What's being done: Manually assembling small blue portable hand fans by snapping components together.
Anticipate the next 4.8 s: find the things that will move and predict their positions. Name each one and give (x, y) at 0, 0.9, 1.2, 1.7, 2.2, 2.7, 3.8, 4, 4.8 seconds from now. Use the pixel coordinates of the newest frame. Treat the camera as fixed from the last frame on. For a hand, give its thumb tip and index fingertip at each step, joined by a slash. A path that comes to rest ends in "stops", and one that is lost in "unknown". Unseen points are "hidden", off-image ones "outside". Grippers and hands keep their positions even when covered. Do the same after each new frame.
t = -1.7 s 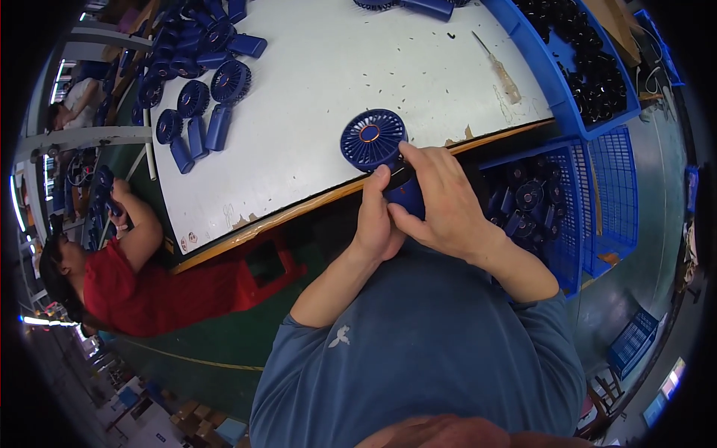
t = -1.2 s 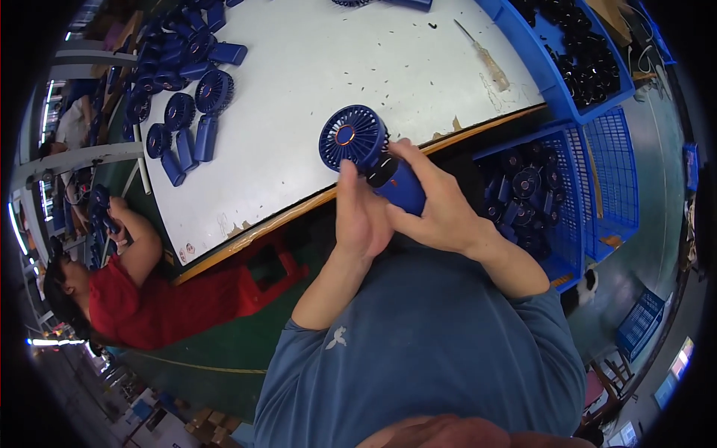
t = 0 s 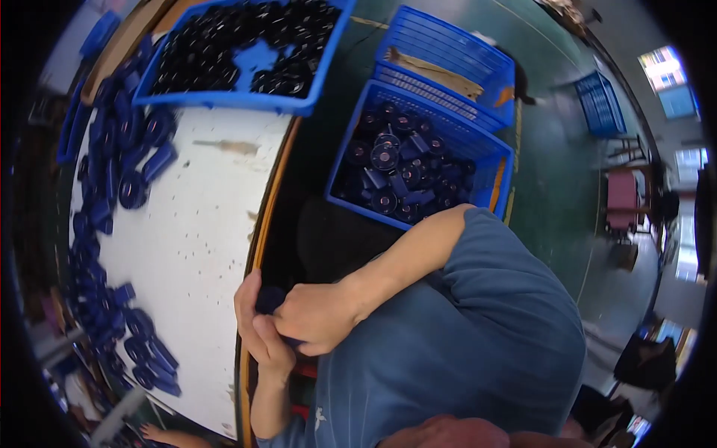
blue hand fan: (276, 311) (325, 243) (449, 167) hidden hidden hidden hidden hidden hidden
blue hand fan: (149, 336) (149, 336) (149, 336) (149, 336) (148, 338) (184, 312) (198, 349) (198, 349) (212, 329)
left hand: (258, 317)/(256, 277) (309, 251)/(281, 221) (264, 282)/(251, 261) (173, 368)/(158, 375) (171, 353)/(166, 365) (224, 321)/(210, 315) (252, 348)/(239, 334) (250, 342)/(239, 333) (232, 315)/(225, 299)
right hand: (305, 345)/(285, 326) (358, 263)/(337, 227) (443, 166)/(439, 175) (412, 187)/(411, 189) (317, 239)/(307, 228) (270, 327)/(248, 312) (246, 71)/(236, 70) (243, 69)/(237, 67) (237, 307)/(211, 305)

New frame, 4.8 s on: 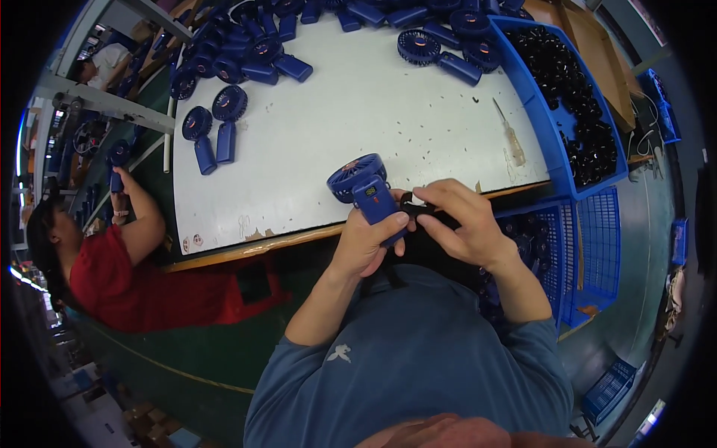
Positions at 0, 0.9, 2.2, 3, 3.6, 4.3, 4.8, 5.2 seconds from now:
blue hand fan: (367, 196) (390, 211) (472, 204) (517, 310) hidden hidden hidden hidden
blue hand fan: (201, 137) (201, 137) (201, 137) (201, 137) (201, 137) (344, 192) (383, 210) (406, 197)
small black plastic cap: (413, 206) (392, 204) hidden hidden hidden hidden hidden hidden
left hand: (407, 216)/(407, 198) (395, 220)/(423, 219) (430, 244)/(425, 203) (325, 195)/(322, 174) (241, 151)/(217, 140) (374, 214)/(367, 186) (363, 187)/(366, 171) (410, 233)/(431, 200)
right hand: (425, 220)/(420, 193) (412, 214)/(398, 191) (449, 228)/(441, 203) (513, 303)/(507, 309) (497, 251)/(499, 246) (383, 253)/(379, 221) (389, 254)/(393, 233) (428, 244)/(429, 223)

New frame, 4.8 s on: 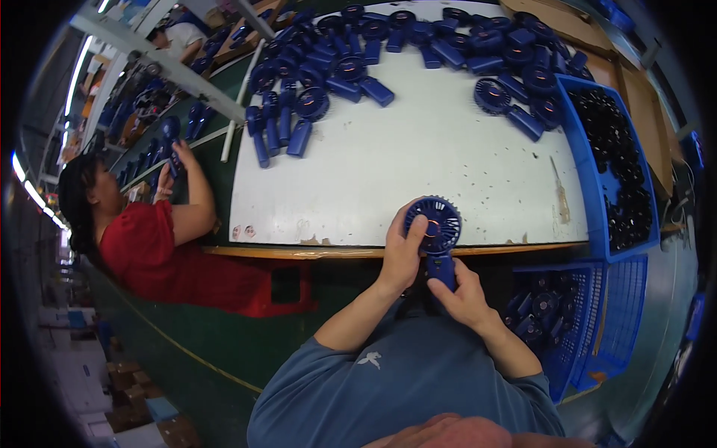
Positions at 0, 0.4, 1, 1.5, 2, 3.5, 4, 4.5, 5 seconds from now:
blue hand fan: (436, 241) (462, 233) (430, 225) (429, 218) (445, 239) hidden hidden hidden hidden
blue hand fan: (307, 116) (307, 116) (307, 116) (307, 116) (307, 116) (300, 117) (379, 173) (443, 235) (439, 222)
small black plastic cap: hidden hidden (601, 161) (466, 236) (442, 235) hidden hidden hidden hidden
left hand: (422, 216)/(425, 203) (459, 266)/(480, 239) (443, 268)/(448, 252) (459, 240)/(459, 223) (444, 251)/(467, 255) (311, 128)/(287, 114) (394, 189)/(381, 170) (425, 218)/(470, 223) (455, 275)/(470, 243)
right hand: (431, 282)/(437, 264) (471, 278)/(474, 260) (606, 166)/(605, 157) (474, 251)/(472, 231) (456, 246)/(451, 225) (544, 337)/(543, 340) (480, 281)/(486, 256) (435, 276)/(446, 255) (588, 164)/(584, 153)

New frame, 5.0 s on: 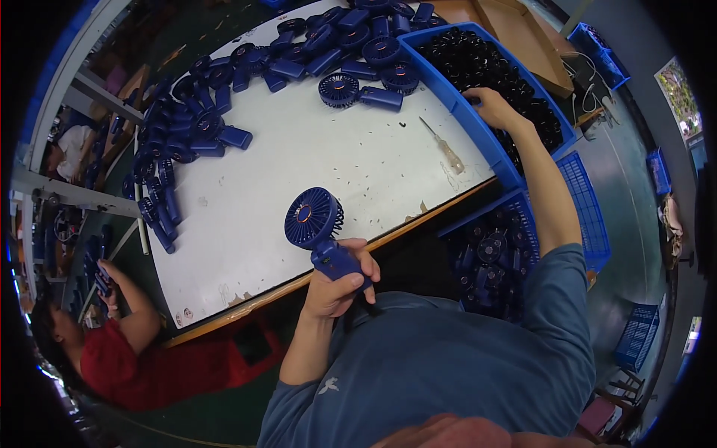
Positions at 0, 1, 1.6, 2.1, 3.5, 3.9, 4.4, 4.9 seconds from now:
blue hand fan: (324, 237) (313, 235) (297, 239) (288, 278) (269, 308) (329, 269) (384, 256) (395, 257)
small black plastic cap: hidden hidden (362, 242) (364, 245) hidden hidden (410, 218) (418, 225)
left hand: (361, 279)/(363, 242) (357, 257)/(354, 241) (361, 249)/(356, 233) (361, 264)/(365, 249) (306, 256)/(332, 238) (374, 263)/(341, 241) (386, 261)/(392, 251) (392, 264)/(400, 255)
right hand: (471, 107)/(463, 98) (483, 79)/(488, 93) (361, 245)/(363, 241) (374, 250)/(362, 242) (330, 276)/(309, 240) (370, 262)/(367, 226) (420, 218)/(385, 211) (427, 237)/(396, 212)

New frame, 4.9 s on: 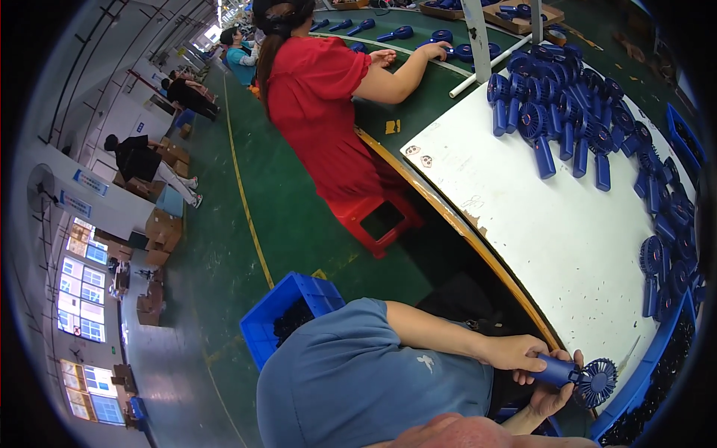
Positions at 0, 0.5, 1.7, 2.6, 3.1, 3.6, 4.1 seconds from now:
blue hand fan: (576, 376) (568, 417) hidden hidden hidden hidden hidden
blue hand fan: (539, 137) (539, 137) (539, 137) (547, 142) (570, 214) (559, 304) (558, 310)
left hand: (544, 365)/(544, 367) (526, 384)/(532, 381) (519, 361)/(527, 355) (560, 158)/(534, 138) (568, 255)/(568, 225) (567, 294)/(574, 261) (571, 294)/(575, 274)
right hand: (568, 386)/(579, 350) (563, 422)/(574, 394) outside (533, 373)/(543, 363) (544, 326)/(561, 308) (529, 333)/(540, 321) (531, 331)/(541, 324)

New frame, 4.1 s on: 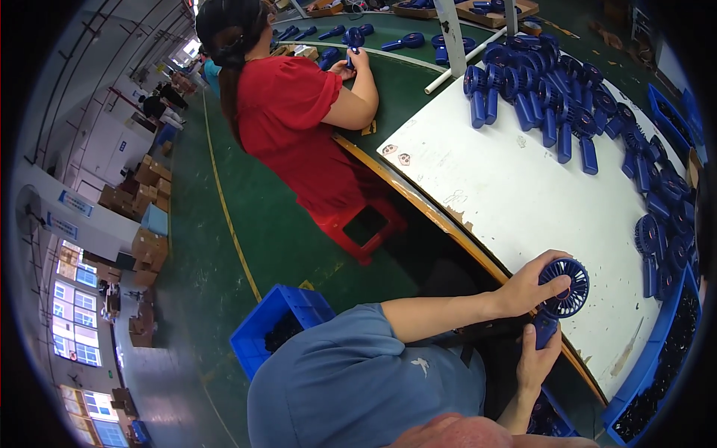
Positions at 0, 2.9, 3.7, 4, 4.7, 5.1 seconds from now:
blue hand fan: (557, 300) (543, 273) (554, 271) (550, 270) (551, 311) (556, 314)
left hand: (569, 282)/(571, 261) (549, 324)/(553, 315) (565, 320)/(568, 307) (561, 321)/(567, 303) (559, 308)/(558, 348) (561, 310)/(556, 354)

